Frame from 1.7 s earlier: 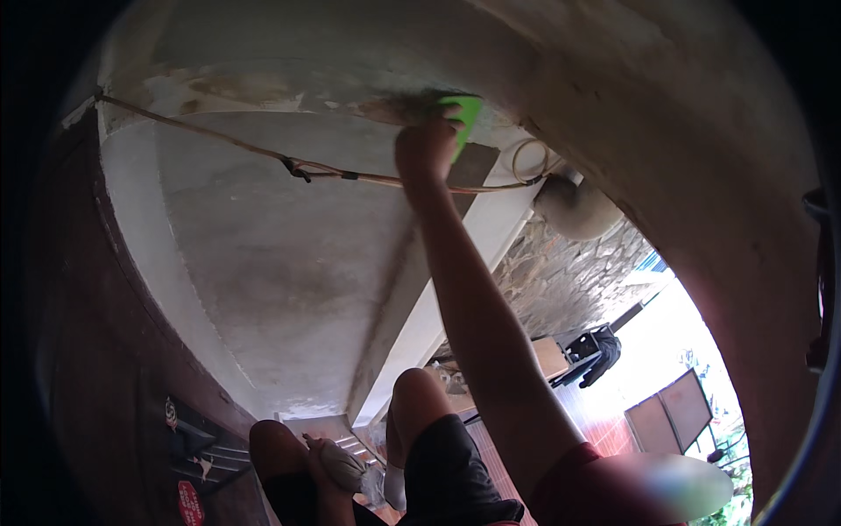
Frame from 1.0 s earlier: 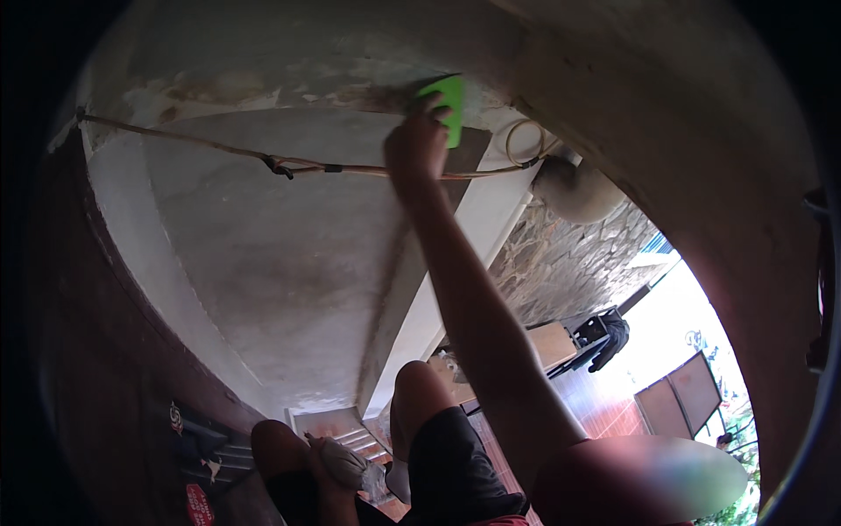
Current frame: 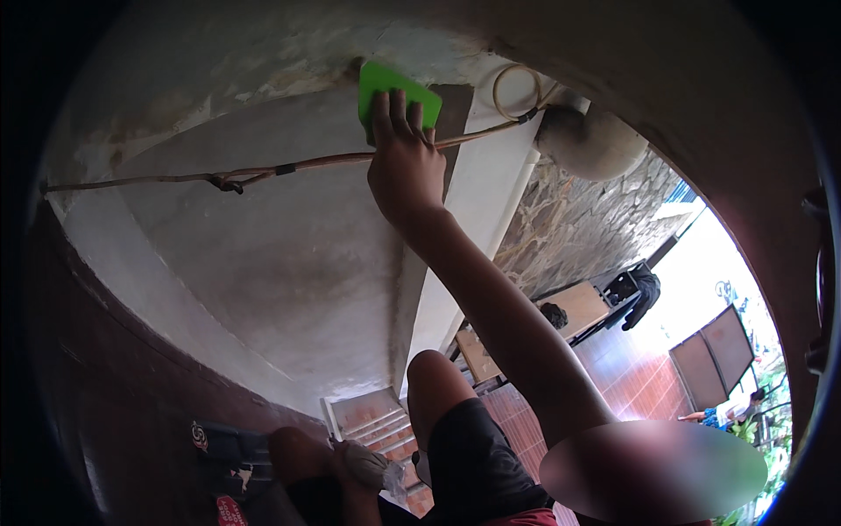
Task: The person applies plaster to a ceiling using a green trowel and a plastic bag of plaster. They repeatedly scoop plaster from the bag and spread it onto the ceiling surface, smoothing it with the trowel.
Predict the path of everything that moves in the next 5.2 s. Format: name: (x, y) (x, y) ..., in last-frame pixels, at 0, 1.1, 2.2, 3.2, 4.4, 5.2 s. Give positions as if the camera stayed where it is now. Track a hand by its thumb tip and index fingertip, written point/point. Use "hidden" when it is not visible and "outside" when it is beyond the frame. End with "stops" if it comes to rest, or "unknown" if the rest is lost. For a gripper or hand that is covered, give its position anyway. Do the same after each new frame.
green plastic trowel: (397, 101) (414, 126) (450, 58) (435, 278) (400, 358) outside
plastic bag of plaster: (368, 466) (367, 465) (365, 464) (364, 469) (371, 468) (359, 450)
right hand: (390, 140)/(389, 90) (439, 121)/(434, 107) (429, 96)/(465, 45) (473, 303)/(469, 268) (421, 368)/(411, 356) (466, 8)/outside

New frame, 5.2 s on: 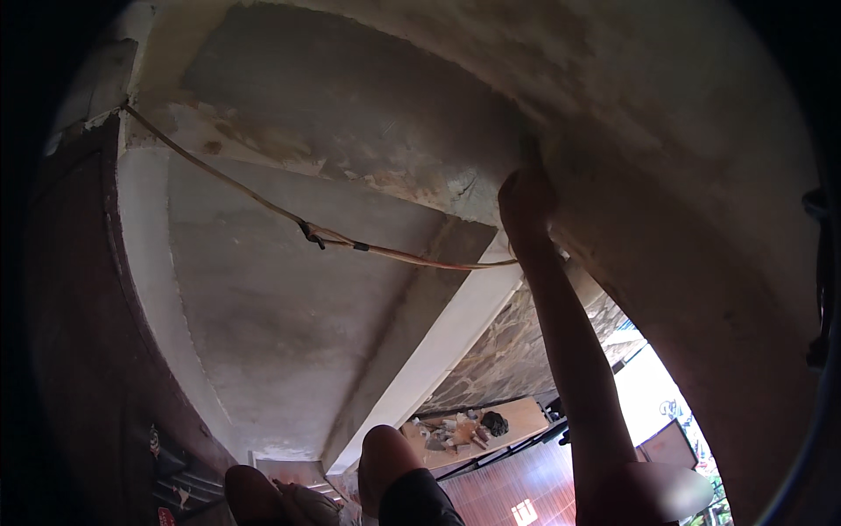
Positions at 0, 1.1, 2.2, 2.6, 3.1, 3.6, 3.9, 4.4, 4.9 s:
green plastic trowel: (530, 151) (481, 227) (537, 194) (470, 159) (442, 207) (481, 257) (493, 239) (460, 142) (426, 196)
left hand: (284, 482)/(297, 497) (287, 481)/(297, 500) (292, 484)/(305, 486) stops
right hand: (519, 174)/(529, 140) (481, 258)/(483, 227) (531, 216)/(535, 181) (451, 194)/(452, 160) (435, 244)/(435, 208) (518, 285)/(503, 241) (524, 269)/(519, 229) (438, 175)/(434, 136) (426, 230)/(416, 189)

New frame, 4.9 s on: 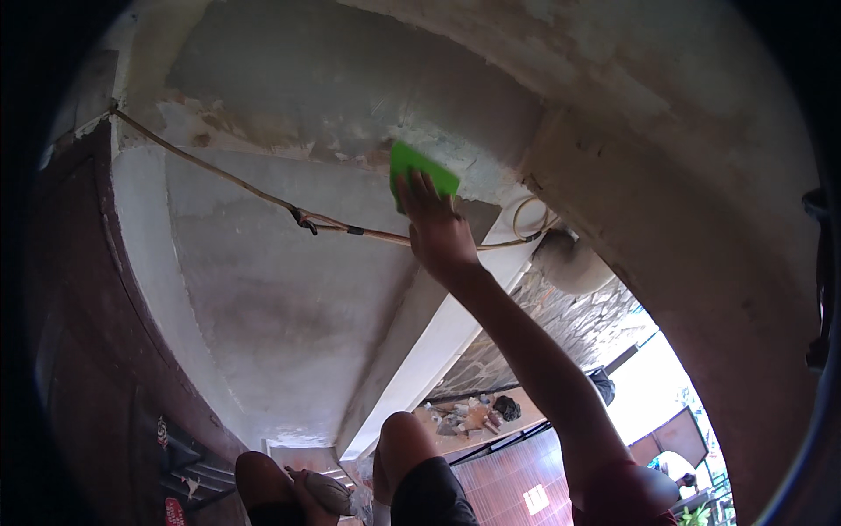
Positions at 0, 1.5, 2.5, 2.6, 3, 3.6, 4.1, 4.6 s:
green plastic trowel: (422, 175) (416, 190) (429, 194) (432, 193) (467, 205) (393, 198) (410, 197) (446, 212)
right hand: (424, 211)/(411, 168) (430, 187)/(435, 172) (445, 196)/(449, 183) (447, 196)/(452, 183) (472, 229)/(473, 208) (414, 204)/(400, 189) (427, 212)/(419, 198) (463, 225)/(457, 211)

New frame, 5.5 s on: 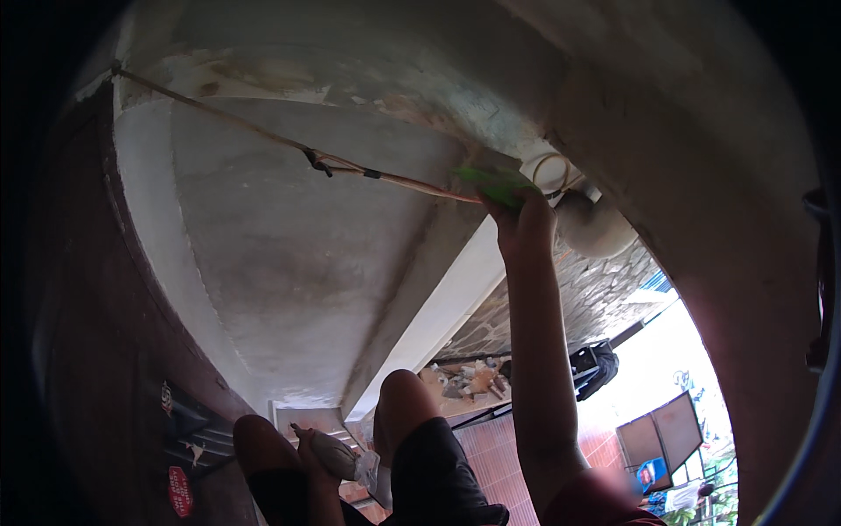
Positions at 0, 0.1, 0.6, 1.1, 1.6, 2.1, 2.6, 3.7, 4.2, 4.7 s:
green plastic trowel: (497, 184) (498, 177) (494, 146) (527, 141) (495, 294) (462, 184) (493, 174) (562, 130) (484, 111) (541, 84)
right hand: (516, 184)/(507, 166) (518, 177)/(509, 160) (512, 148)/(511, 146) (559, 128)/(545, 117) (512, 320)/(515, 290) (482, 198)/(469, 182) (505, 177)/(492, 172) (571, 135)/(581, 114) (470, 149)/(466, 110) (549, 128)/(544, 83)

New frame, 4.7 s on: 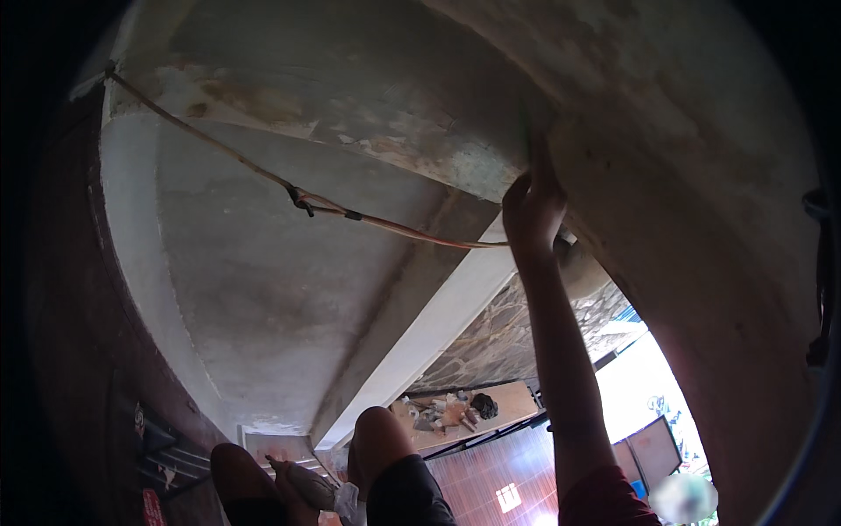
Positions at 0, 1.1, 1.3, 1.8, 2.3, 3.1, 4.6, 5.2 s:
green plastic trowel: (530, 131) (505, 94) (450, 147) (530, 111) (470, 178) (443, 199) (515, 208) (400, 186)
right hand: (533, 176)/(533, 131) (495, 140)/(486, 97) (442, 191)/(422, 154) (534, 158)/(529, 118) (466, 219)/(452, 179) (446, 236)/(431, 201) (508, 231)/(525, 195) (408, 222)/(389, 184)

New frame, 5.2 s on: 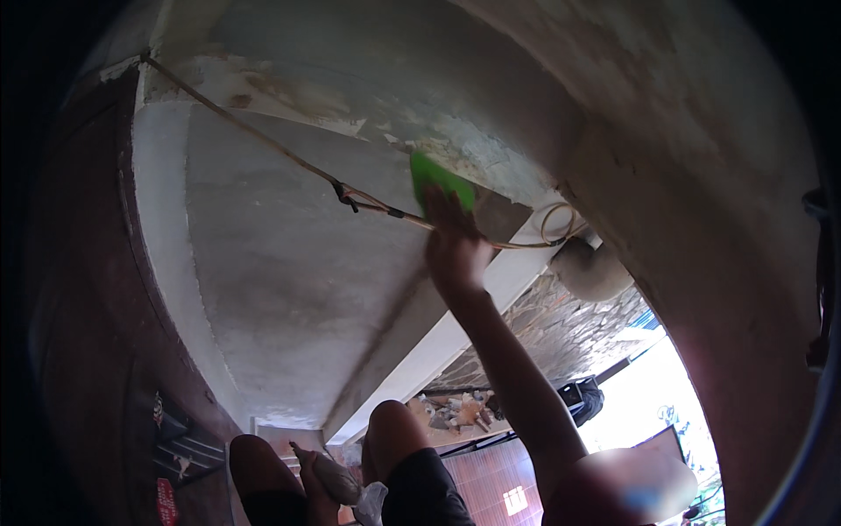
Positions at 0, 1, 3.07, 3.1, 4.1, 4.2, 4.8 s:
green plastic trowel: (440, 185) (389, 114) (424, 432) (424, 436) (417, 449) (422, 416) (505, 234)
plastic bag of plaster: (338, 481) (338, 479) (369, 523) (370, 523) (342, 480) (340, 484) (344, 478)
left hand: (307, 454)/(314, 452) (311, 452)/(317, 453) (357, 504)/(365, 508) (356, 507)/(365, 512) (323, 445)/(339, 455) (318, 448)/(326, 455) (319, 443)/(324, 445)
right hand: (446, 220)/(430, 183) (413, 157)/(378, 132) (449, 431)/(433, 412) (449, 433)/(432, 415) (440, 450)/(425, 438) (447, 425)/(435, 410) (514, 224)/(503, 211)

